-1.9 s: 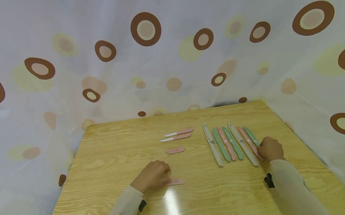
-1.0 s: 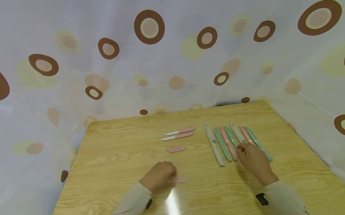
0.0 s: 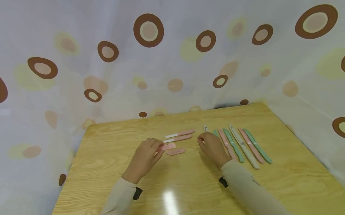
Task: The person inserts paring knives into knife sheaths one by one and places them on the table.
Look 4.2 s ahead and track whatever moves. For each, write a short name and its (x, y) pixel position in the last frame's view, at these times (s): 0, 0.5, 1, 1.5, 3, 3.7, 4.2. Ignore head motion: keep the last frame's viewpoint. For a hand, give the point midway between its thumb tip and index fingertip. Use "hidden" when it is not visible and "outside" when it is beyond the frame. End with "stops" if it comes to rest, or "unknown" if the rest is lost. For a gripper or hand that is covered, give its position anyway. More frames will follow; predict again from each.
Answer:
pink knife sheath: (166, 147) (164, 148) (162, 149) (161, 153) (170, 158) (169, 158) (172, 158)
pink paring knife: (177, 139) (178, 139) (179, 146) (182, 146) (184, 157) stops
left hand: (169, 148) (167, 147) (165, 149) (165, 152) (174, 157) (172, 155) (176, 155)
right hand: (201, 140) (186, 139) (187, 144) (188, 144) (194, 156) (191, 157) (194, 157)

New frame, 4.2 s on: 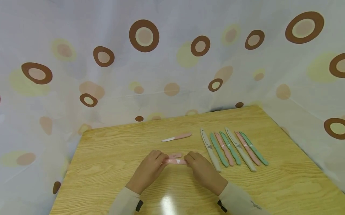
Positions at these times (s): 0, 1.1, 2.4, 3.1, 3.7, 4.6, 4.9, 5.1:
pink knife sheath: (168, 161) (252, 137) stops
pink paring knife: (182, 162) (260, 146) stops
pink knife sheath: (173, 156) (173, 156) (172, 156) (172, 157) (167, 154) (161, 158) stops
pink paring knife: (177, 137) (177, 137) (177, 137) (177, 137) (177, 137) (177, 138) (179, 143) (180, 144)
left hand: (172, 158) (170, 161) (174, 155) (172, 154) (167, 154) (162, 159) stops
right hand: (191, 160) (263, 149) (220, 170) (218, 171) (200, 148) (182, 137) (182, 142) (183, 144)

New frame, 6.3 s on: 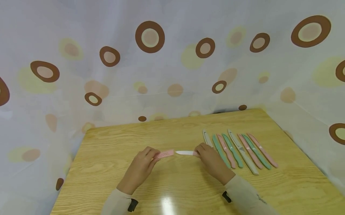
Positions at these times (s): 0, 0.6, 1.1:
pink knife sheath: (164, 154) (164, 156) (174, 161)
pink paring knife: (195, 153) (192, 155) (185, 160)
left hand: (164, 155) (164, 155) (173, 160)
right hand: (198, 151) (195, 153) (189, 158)

